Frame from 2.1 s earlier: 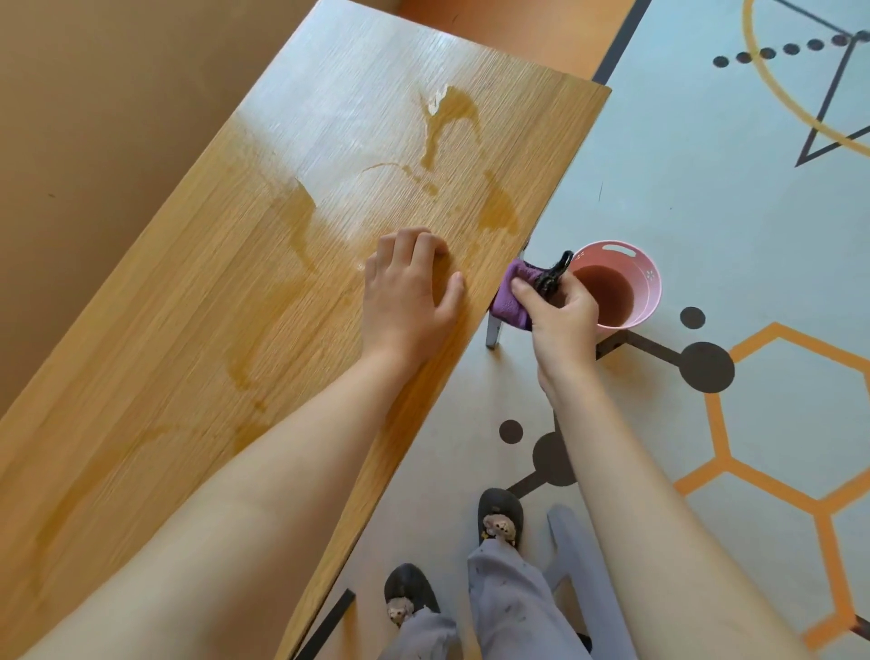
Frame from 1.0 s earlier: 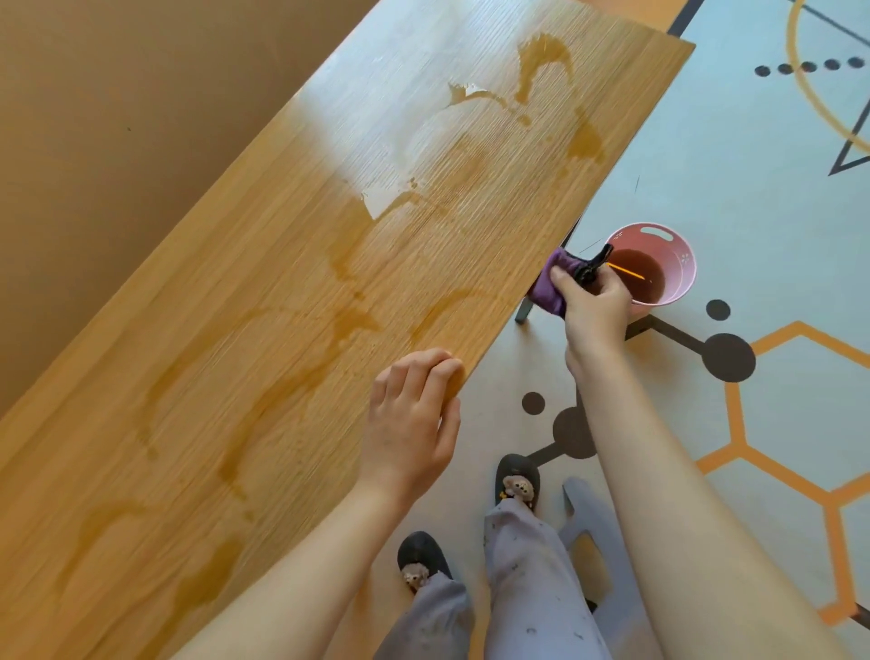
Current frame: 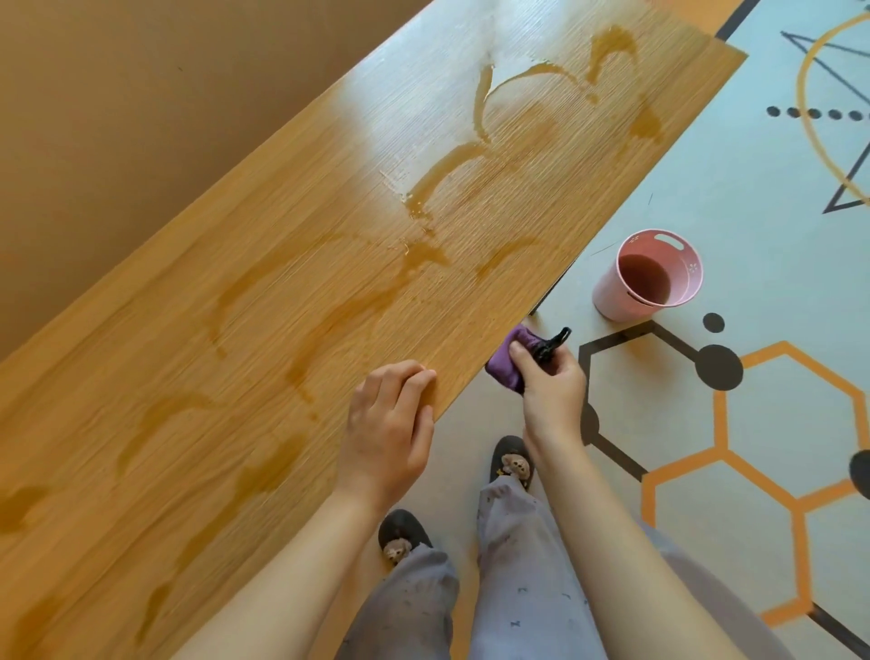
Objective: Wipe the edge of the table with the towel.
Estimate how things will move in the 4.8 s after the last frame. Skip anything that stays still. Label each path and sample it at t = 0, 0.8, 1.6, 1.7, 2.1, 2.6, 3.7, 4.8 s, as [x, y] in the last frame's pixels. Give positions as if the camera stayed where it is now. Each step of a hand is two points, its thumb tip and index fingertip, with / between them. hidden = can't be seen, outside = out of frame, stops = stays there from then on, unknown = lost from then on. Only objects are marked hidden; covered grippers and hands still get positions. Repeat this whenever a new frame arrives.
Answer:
purple and black towel: [521, 355] [512, 369] [421, 477] [379, 525] [422, 478] [334, 583] [295, 628] outside
left hand: [427, 407]/[427, 377] [432, 408]/[430, 380] [316, 536]/[325, 494] [283, 579]/[293, 535] [285, 593]/[292, 547] [285, 591]/[290, 542] outside outside
right hand: [517, 340]/[523, 334] [508, 355]/[514, 349] [415, 461]/[424, 454] [375, 509]/[383, 502] [415, 462]/[427, 452] [328, 565]/[336, 552] [285, 614]/[301, 601] outside

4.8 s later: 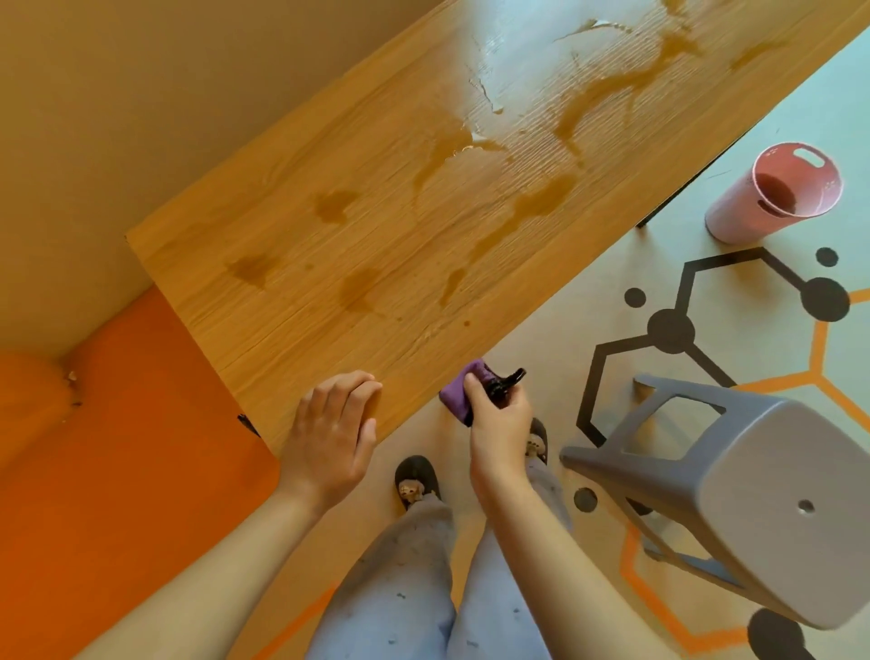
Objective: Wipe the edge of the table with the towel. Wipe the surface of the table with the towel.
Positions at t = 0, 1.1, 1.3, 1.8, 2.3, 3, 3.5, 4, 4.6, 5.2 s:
purple and black towel: [474, 388] [393, 495] [424, 457] [332, 505] [277, 539] [313, 362] [254, 279] [155, 200] [148, 186] [204, 208]
left hand: [371, 420]/[371, 386] [387, 501]/[382, 492] [422, 457]/[416, 448] [322, 503]/[319, 499] [263, 534]/[257, 541] [293, 353]/[294, 338] [221, 352]/[206, 351] [242, 360]/[208, 370] [233, 362]/[207, 375] [237, 363]/[211, 380]
right hand: [472, 374]/[480, 367] [478, 347]/[485, 349] [497, 320]/[494, 307] [527, 346]/[493, 302] [531, 348]/[494, 303] [317, 386]/[283, 331] [244, 288]/[248, 265] [150, 192]/[148, 189] [146, 174]/[137, 172] [206, 211]/[186, 202]

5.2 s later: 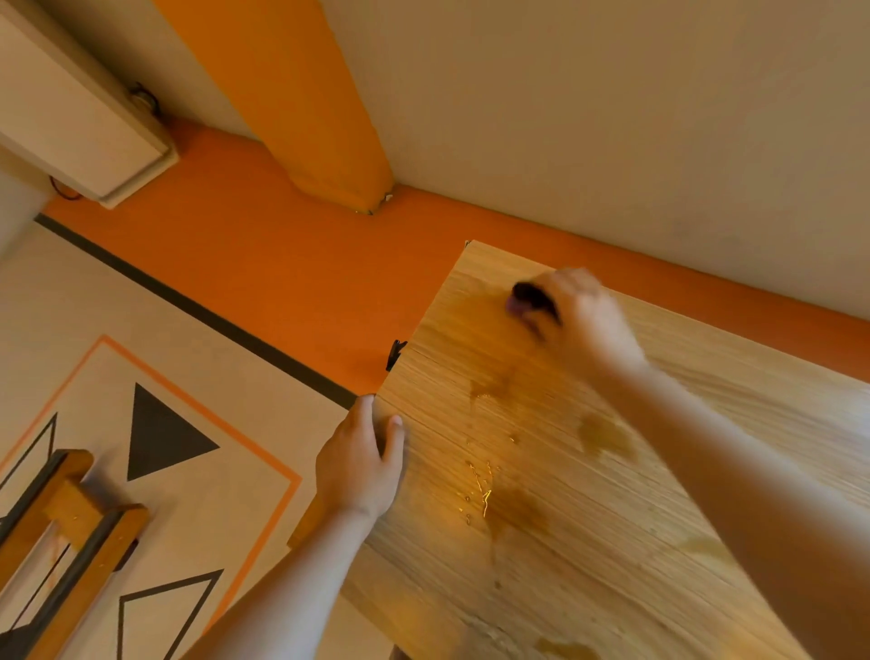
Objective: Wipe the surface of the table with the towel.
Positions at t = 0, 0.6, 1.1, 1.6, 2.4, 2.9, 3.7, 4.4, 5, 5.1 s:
purple and black towel: [530, 303] [451, 363] [415, 330] [467, 280] [512, 313] [611, 271] [634, 291] [525, 323] [365, 504] [388, 444]
left hand: [394, 413]/[374, 389] [391, 410]/[372, 391] [393, 410]/[379, 400] [390, 410]/[375, 400] [390, 410]/[372, 397] [391, 410]/[376, 403] [391, 411]/[375, 403] [390, 413]/[372, 388] [347, 525]/[317, 484] [346, 530]/[318, 483]
right hand: [528, 309]/[528, 284] [447, 370]/[440, 350] [413, 336]/[411, 314] [469, 281]/[466, 263] [510, 318]/[510, 296] [610, 274]/[609, 257] [631, 293]/[633, 281] [522, 327]/[523, 311] [351, 519]/[356, 486] [378, 453]/[376, 432]

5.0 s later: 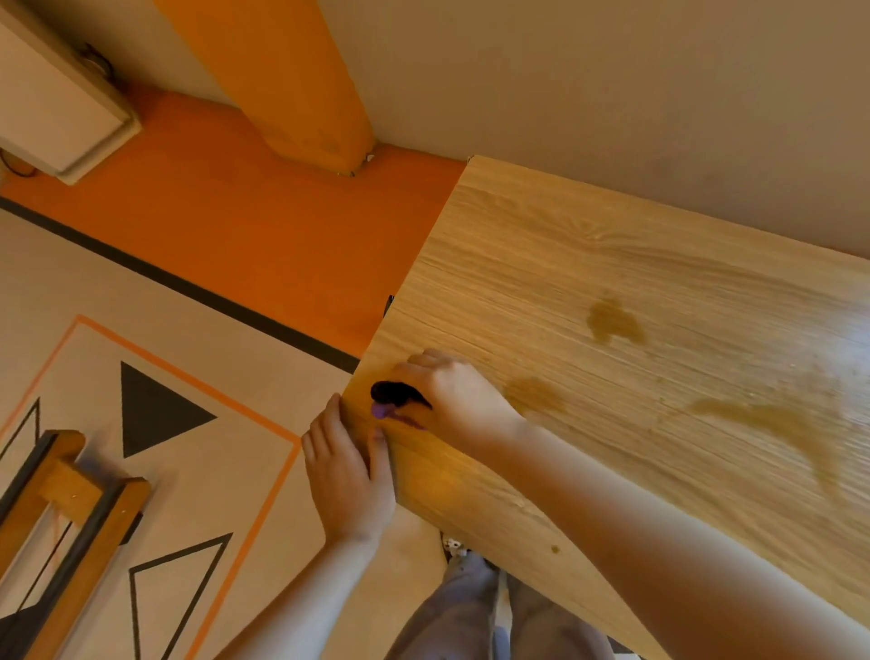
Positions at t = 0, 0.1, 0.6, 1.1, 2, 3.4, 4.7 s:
purple and black towel: [394, 400] [411, 345] [369, 354] [476, 179] [353, 383] [355, 459] [408, 392]
left hand: [377, 425]/[341, 395] [376, 429]/[342, 394] [374, 431]/[342, 394] [371, 431]/[341, 394] [370, 436]/[330, 406] [305, 397]/[328, 398] [342, 388]/[358, 401]
right hand: [383, 412]/[384, 386] [403, 352]/[398, 336] [361, 364]/[360, 347] [478, 185]/[471, 177] [350, 389]/[347, 365] [339, 459]/[371, 447] [406, 385]/[426, 385]

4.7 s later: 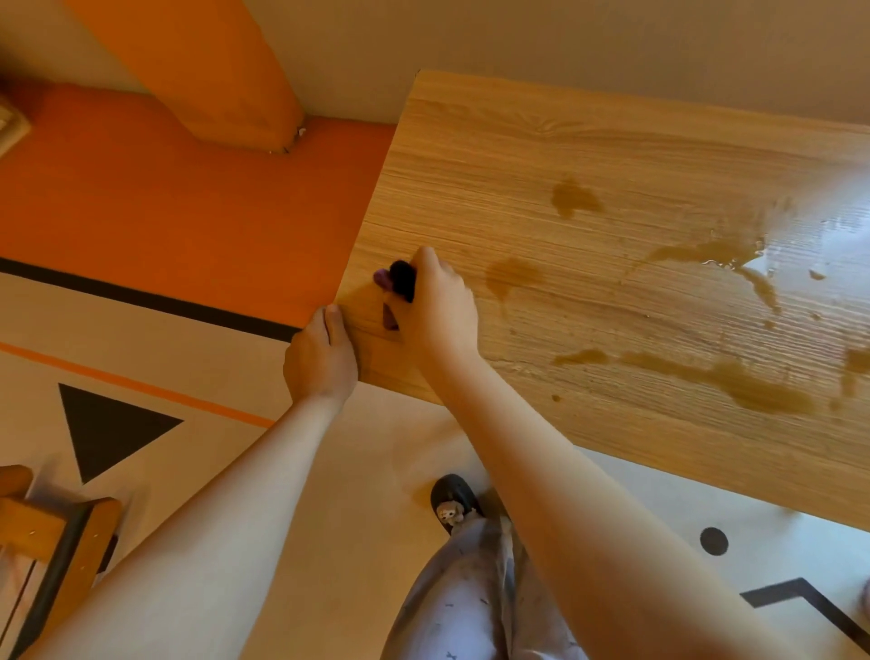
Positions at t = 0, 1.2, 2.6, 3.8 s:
purple and black towel: [396, 288] [580, 163] [583, 74] [594, 134]
left hand: [327, 302]/[345, 320] [351, 290]/[342, 309] stops
right hand: [392, 282]/[411, 278] [581, 166]/[594, 144] [587, 70]/[586, 53] [588, 141]/[589, 118]

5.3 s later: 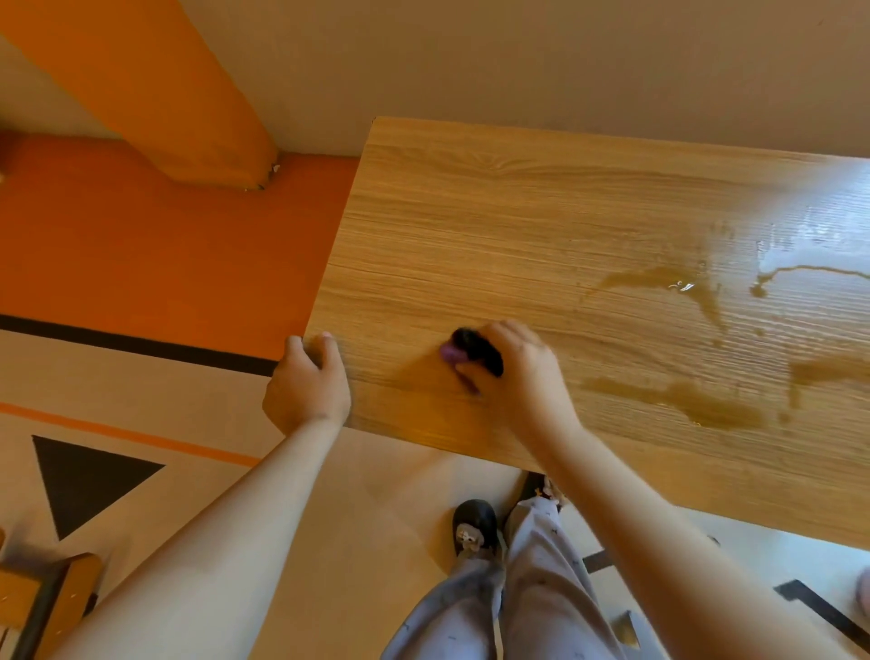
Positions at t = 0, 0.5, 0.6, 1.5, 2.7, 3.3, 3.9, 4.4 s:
purple and black towel: [469, 354] [435, 433] [438, 430] [546, 388] [541, 310] [530, 266] [606, 238] [741, 170]
left hand: [317, 333]/[312, 359] [316, 332]/[310, 357] [315, 332]/[309, 356] [317, 332]/[309, 354] [492, 332]/[478, 305] stops
right hand: [463, 363]/[473, 347] [425, 430]/[443, 437] [428, 426]/[447, 429] [539, 383]/[559, 387] [531, 306]/[550, 312] [524, 265]/[542, 263] [597, 238]/[613, 235] [731, 168]/[746, 164]

